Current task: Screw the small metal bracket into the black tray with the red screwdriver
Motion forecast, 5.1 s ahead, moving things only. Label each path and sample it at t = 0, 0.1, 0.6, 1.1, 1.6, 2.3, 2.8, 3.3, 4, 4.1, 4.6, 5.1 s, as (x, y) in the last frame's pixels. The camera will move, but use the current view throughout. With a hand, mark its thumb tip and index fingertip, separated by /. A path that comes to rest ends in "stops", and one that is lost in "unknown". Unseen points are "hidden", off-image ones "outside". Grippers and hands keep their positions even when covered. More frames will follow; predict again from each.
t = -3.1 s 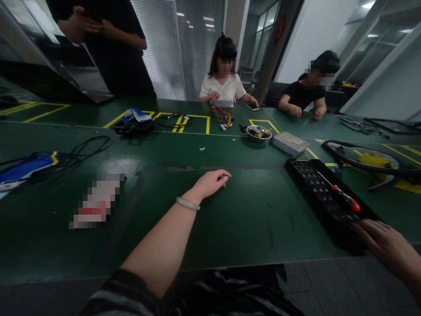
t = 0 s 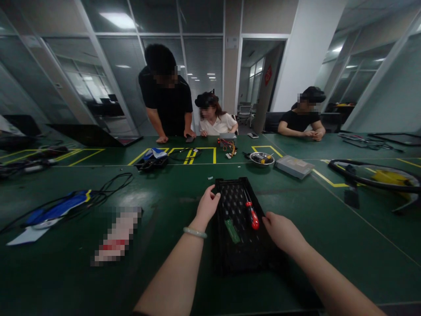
black plastic tray: (242, 224) (242, 223) (241, 210) (238, 205) stops
small circuit board bracket with metal ports: (232, 231) (232, 231) (232, 231) (232, 231) (230, 214) (233, 207) (243, 199) (244, 201) (246, 203) (245, 201) (244, 215) (241, 241)
left hand: (219, 194)/(214, 186) (218, 193)/(214, 186) (220, 193)/(219, 188) (220, 194)/(221, 191) (220, 194)/(221, 191) (220, 194)/(221, 190) (233, 197)/(235, 192) (241, 207)/(241, 202) (239, 206)/(241, 204) (237, 204)/(240, 204) (240, 215)/(242, 213) (245, 232)/(242, 234)
right hand: (264, 217)/(267, 226) (264, 216)/(266, 225) (262, 206)/(263, 212) (255, 201)/(259, 198) (232, 224)/(228, 216) (239, 213)/(236, 206) (246, 206)/(244, 189) (246, 207)/(245, 192) (246, 210)/(253, 198) (250, 206)/(253, 191) (249, 212)/(249, 208) (251, 236)/(252, 233)

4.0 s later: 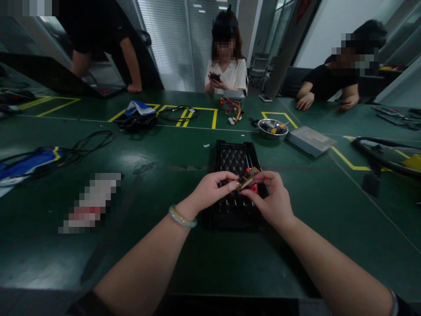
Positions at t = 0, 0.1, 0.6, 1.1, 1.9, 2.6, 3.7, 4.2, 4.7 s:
small circuit board bracket with metal ports: (247, 180) (246, 178) (241, 194) (234, 221) (232, 226) (234, 224) (233, 224) (238, 206) (243, 194)
left hand: (237, 185)/(240, 182) (235, 182)/(239, 181) (237, 195)/(240, 192) (240, 216)/(236, 216) (234, 222)/(235, 223) (235, 216)/(234, 217) (237, 217)/(235, 217) (239, 195)/(241, 188) (242, 194)/(244, 186)
right hand: (246, 190)/(257, 177) (251, 186)/(259, 168) (249, 193)/(250, 187) (248, 221)/(248, 217) (247, 226)/(247, 224) (249, 225)/(248, 225) (250, 224)/(247, 221) (245, 210)/(248, 212) (243, 204)/(246, 203)

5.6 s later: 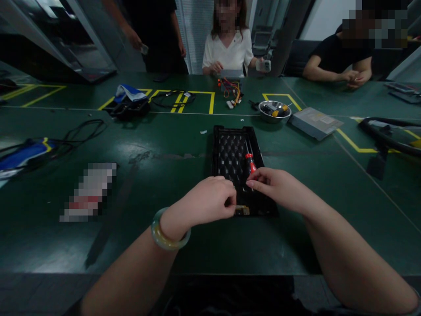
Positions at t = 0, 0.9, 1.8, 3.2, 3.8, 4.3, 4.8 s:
small circuit board bracket with metal ports: (241, 210) (230, 209) (230, 209) (235, 210) stops
left hand: (233, 206)/(231, 209) (222, 164)/(223, 168) (223, 165)/(225, 166) (231, 178)/(231, 177) (234, 184)/(234, 183) (234, 178)/(235, 178) (237, 181)/(237, 182)
right hand: (248, 183)/(250, 184) (239, 206)/(238, 208) (238, 207)/(240, 209) (255, 168)/(253, 165) (249, 173)/(246, 172) (245, 176)/(242, 174) (241, 181)/(240, 181)

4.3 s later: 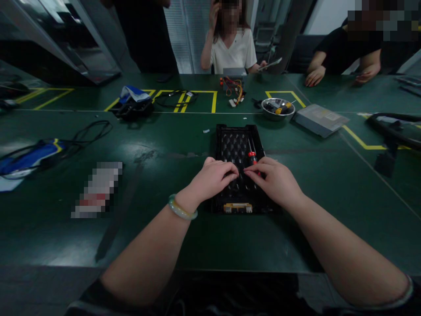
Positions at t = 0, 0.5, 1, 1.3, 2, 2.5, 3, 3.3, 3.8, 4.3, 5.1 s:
left hand: (237, 176)/(238, 176) (239, 179)/(240, 180) (242, 180)/(246, 180) (243, 183)/(249, 176) (244, 189)/(249, 184) (243, 186)/(245, 183) (244, 188)/(248, 185) (245, 191)/(249, 189) (244, 191)/(247, 188) (245, 183)/(249, 179) (245, 184)/(248, 179)
right hand: (248, 173)/(245, 172) (244, 179)/(243, 179) (246, 181)/(245, 182) (248, 183)/(247, 182) (247, 189)/(247, 189) (245, 185)/(243, 186) (246, 188)/(244, 188) (246, 192)/(245, 191) (247, 192)/(244, 190) (248, 183)/(245, 181) (248, 182)/(246, 183)

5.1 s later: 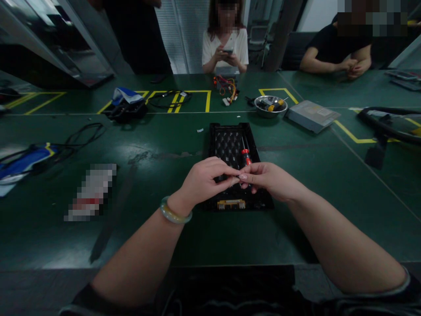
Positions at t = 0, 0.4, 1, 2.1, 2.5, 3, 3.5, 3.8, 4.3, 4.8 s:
red and black screwdriver: (247, 158) (247, 158) (247, 158) (247, 158) (247, 158) (247, 158) (247, 158) (247, 158) (242, 168) hidden
left hand: (236, 180)/(239, 175) (231, 183)/(235, 180) (216, 199)/(219, 197) (218, 200)/(220, 200) (216, 199)/(218, 200) (215, 198)/(218, 201) (218, 196)/(217, 201) (218, 193)/(217, 198) (220, 187)/(223, 190) (221, 178)/(223, 185)
right hand: (239, 178)/(237, 180) (235, 180)/(236, 186) (248, 168)/(247, 164) (247, 170)/(245, 164) (247, 170)/(245, 165) (248, 169)/(245, 165) (256, 166)/(245, 163) (256, 169)/(238, 166) (249, 173)/(235, 167) unknown

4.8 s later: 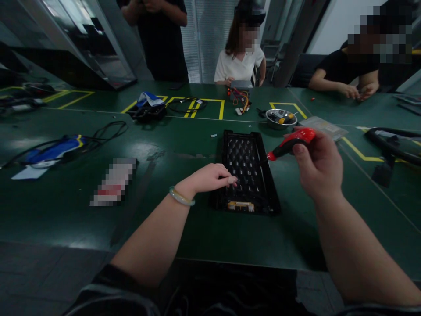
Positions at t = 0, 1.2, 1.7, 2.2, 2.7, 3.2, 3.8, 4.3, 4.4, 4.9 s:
red and black screwdriver: hidden (294, 162) (270, 168) (270, 169) (270, 170) (272, 167) (275, 159) (304, 148) (296, 151) (269, 167)
left hand: (236, 180)/(236, 187) (233, 183)/(231, 193) (232, 187)/(229, 197) (232, 188)/(230, 196) (233, 190)/(229, 198) (233, 190)/(229, 197) (232, 190)/(229, 198) (233, 189)/(232, 196) (233, 188)/(232, 195) (234, 184)/(233, 191)

